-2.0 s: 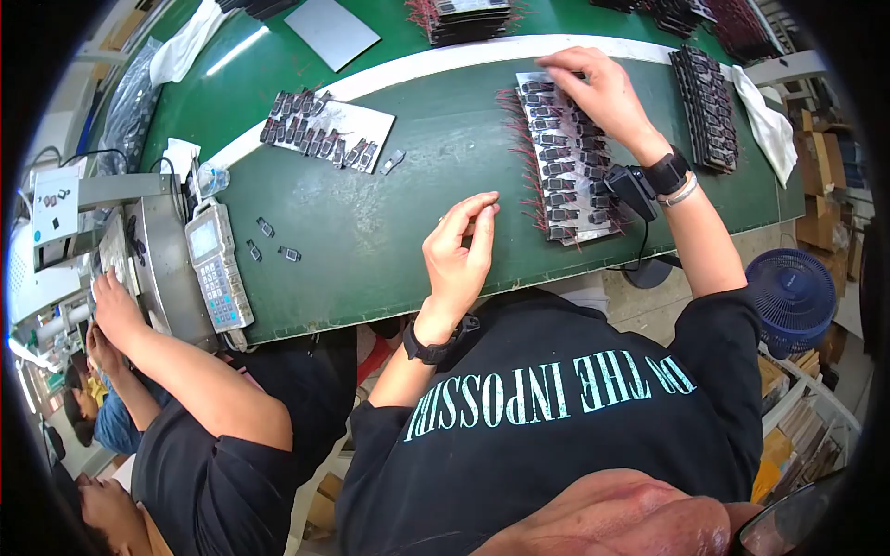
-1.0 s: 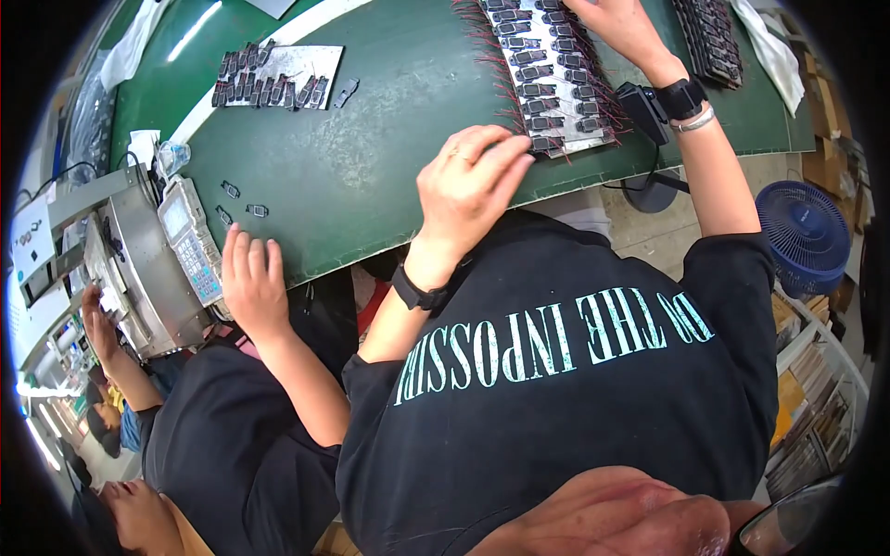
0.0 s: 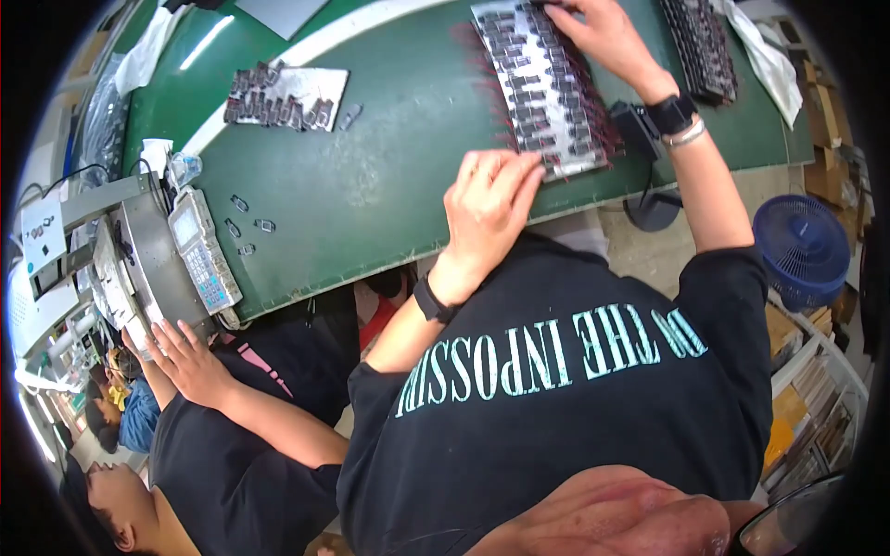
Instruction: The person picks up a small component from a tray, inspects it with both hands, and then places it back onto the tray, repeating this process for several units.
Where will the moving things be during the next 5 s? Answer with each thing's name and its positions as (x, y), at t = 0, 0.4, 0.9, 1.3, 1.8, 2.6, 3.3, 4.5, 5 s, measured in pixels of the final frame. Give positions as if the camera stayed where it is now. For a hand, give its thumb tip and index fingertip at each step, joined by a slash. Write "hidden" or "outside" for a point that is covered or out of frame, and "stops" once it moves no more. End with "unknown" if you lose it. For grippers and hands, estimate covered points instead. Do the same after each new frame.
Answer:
left hand: (536, 170)/(534, 156) (539, 175)/(538, 157) (540, 176)/(533, 142) (535, 168)/(519, 127) (538, 129)/(508, 72) (531, 120)/(509, 65) (523, 138)/(516, 94) (539, 209)/(539, 162) (549, 202)/(548, 149)
right hand: (557, 18)/(546, 5) (529, 8)/outside (524, 18)/(502, 4) (535, 3)/outside (552, 50)/(526, 32) (563, 65)/(532, 51) (571, 98)/(541, 85) (610, 126)/(582, 112) (604, 127)/(577, 113)

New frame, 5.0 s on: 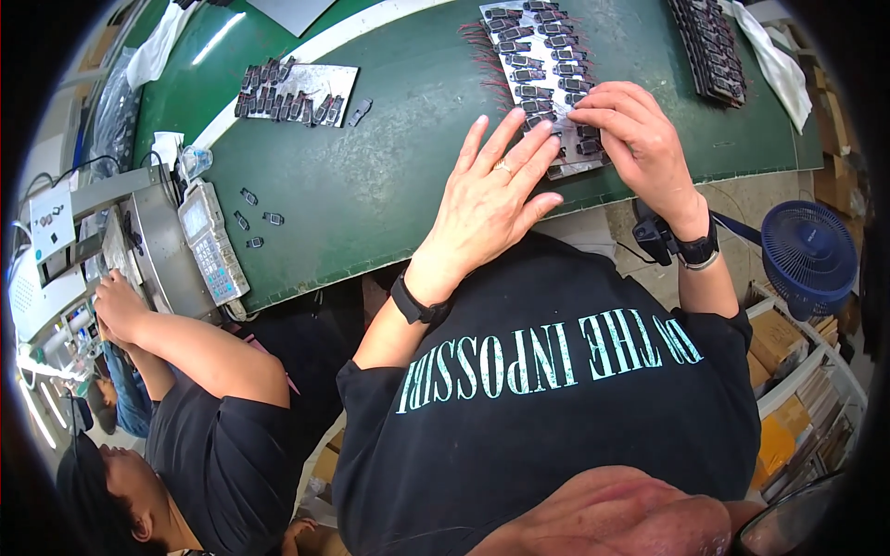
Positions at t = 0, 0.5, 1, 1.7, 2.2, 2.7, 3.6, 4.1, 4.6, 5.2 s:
metal tray of assembled black components: (547, 88) (547, 88) (547, 88) (547, 88) (550, 74) (718, 55) (721, 40) (715, 40) (708, 46) (720, 42)
left hand: (554, 200)/(554, 146) (560, 158)/(545, 93) unknown
right hand: (611, 125)/(584, 111) (632, 114)/(606, 97) (646, 104)/(623, 85) outside outside outside outside outside outside (659, 100)/(645, 88)

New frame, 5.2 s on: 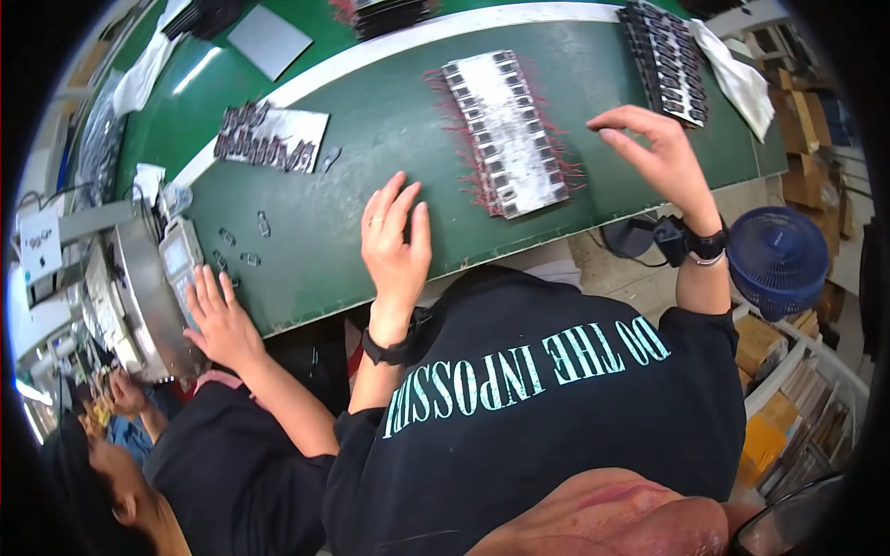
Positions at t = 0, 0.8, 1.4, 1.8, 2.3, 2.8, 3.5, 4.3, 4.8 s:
small black plastic housing: (263, 224) (265, 226) (417, 167) (469, 169) (470, 180) (482, 181) (564, 98) (505, 51) (500, 51)
small speaker with red wires: hidden (513, 60) (485, 155) (470, 169) (470, 181) (480, 181) (560, 100) (505, 51) (498, 52)
left hand: (418, 207)/(415, 187) (276, 231)/(263, 232) (417, 183)/(406, 161) (469, 181)/(465, 154) (469, 191)/(470, 166) (481, 193)/(483, 171) (275, 203)/(224, 214) (435, 190)/(358, 159) (349, 174)/(342, 170)
right hand: (609, 135)/(596, 124) (537, 52)/(529, 42) (507, 149)/(491, 134) (491, 165)/(484, 155) (490, 175)/(486, 169) (495, 178)/(486, 158) (585, 99)/(572, 81) (518, 51)/(508, 42) (533, 62)/(528, 54)

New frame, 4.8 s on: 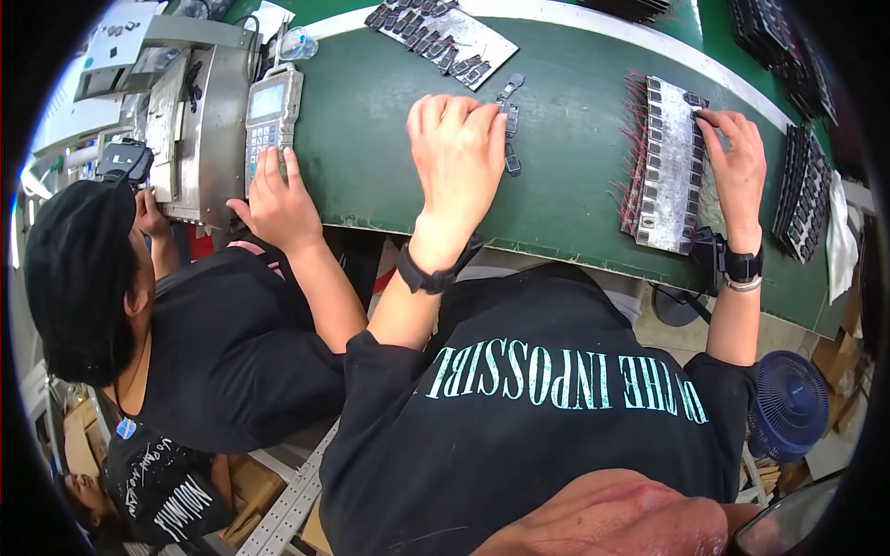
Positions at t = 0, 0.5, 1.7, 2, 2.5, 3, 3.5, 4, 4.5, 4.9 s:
small black plastic housing: (510, 121) (539, 127) (617, 166) (618, 173) (623, 181) (697, 127) (696, 113) stops
small black plastic housing: (512, 163) (512, 163) (512, 163) (512, 163) (512, 163) (512, 163) (512, 163) (507, 157) (554, 170) (566, 163)
small speaker with red wires: (698, 115) (708, 120) (624, 160) (619, 172) (622, 181) (696, 127) (693, 112) stops
left hand: (498, 117)/(492, 110) (532, 143)/(529, 131) (608, 180)/(609, 150) (609, 185)/(612, 154) (613, 190)/(617, 148) (622, 196)/(619, 131) (598, 208)/(607, 178) (503, 170)/(502, 155) (536, 186)/(542, 180) (551, 167)/(555, 151)
right hand: (708, 122)/(707, 112) (712, 129)/(715, 120) (631, 169)/(625, 152) (629, 171)/(629, 160) (626, 184)/(624, 164) (701, 133)/(702, 118) (707, 122)/(708, 111) (704, 133)/(705, 119) (696, 138)/(700, 128) (697, 136)/(700, 125)

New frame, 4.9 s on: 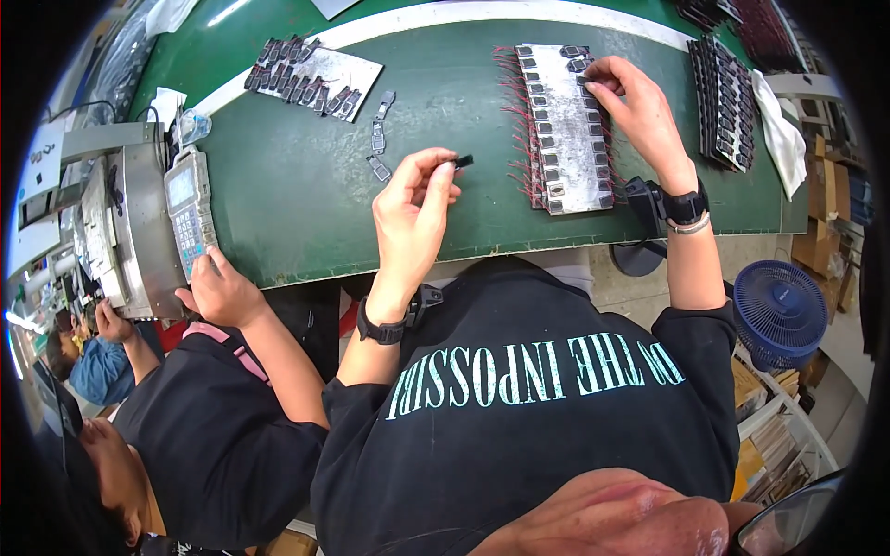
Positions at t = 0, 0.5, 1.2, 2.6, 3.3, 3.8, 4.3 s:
small black plastic housing: (462, 161) (484, 148) (511, 164) (578, 79) (573, 80) stops
small black plastic housing: (378, 168) (378, 168) (378, 168) (378, 168) (384, 167) (388, 166) (458, 158)
small speaker with red wires: (585, 81) (589, 78) (516, 162) (577, 79) (571, 80) stops
left hand: (449, 170)/(450, 153) (485, 163)/(481, 132) (511, 176)/(505, 153) (518, 197)/(522, 178) (386, 171)/(363, 175) (394, 183)/(379, 174) (458, 173)/(450, 148)
right hand: (593, 86)/(593, 73) (594, 89)/(592, 75) (531, 162)/(526, 153) (593, 82)/(586, 71) (601, 97)/(600, 83) (584, 98)/(585, 84) (590, 100)/(592, 88)

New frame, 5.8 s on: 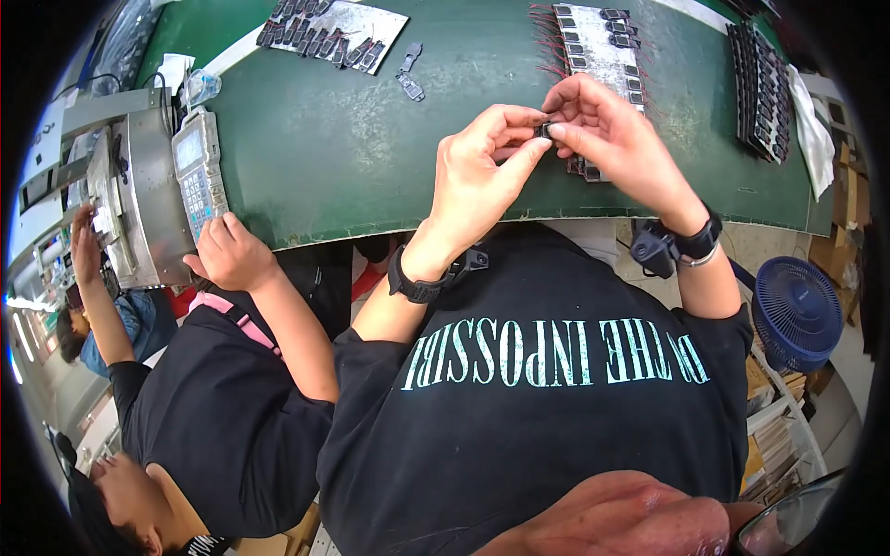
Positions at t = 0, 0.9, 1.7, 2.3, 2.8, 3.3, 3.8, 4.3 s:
small black plastic housing: (545, 131) (631, 50) stops
small black plastic housing: (410, 88) (410, 88) (410, 88) (454, 88) (516, 101) (543, 103) (548, 117) (557, 128)
small speaker with red wires: (548, 129) (631, 50) stops
small speaker with red wires: hidden hidden (635, 72) (635, 72) (634, 69) (624, 75) (552, 114) (558, 128)
left hand: (543, 145)/(538, 120) (523, 142)/(527, 126) (425, 99)/(397, 100) (450, 111)/(434, 93) (502, 119)/(493, 90) (529, 122)/(520, 95) (540, 136)/(535, 105) (546, 145)/(544, 115)
right hand: (551, 131)/(547, 108) (644, 59)/(640, 46) (641, 77)/(642, 63) (638, 77)/(642, 67) (638, 75)/(641, 64) (632, 87)/(631, 72) (564, 126)/(559, 113) (569, 130)/(561, 118)

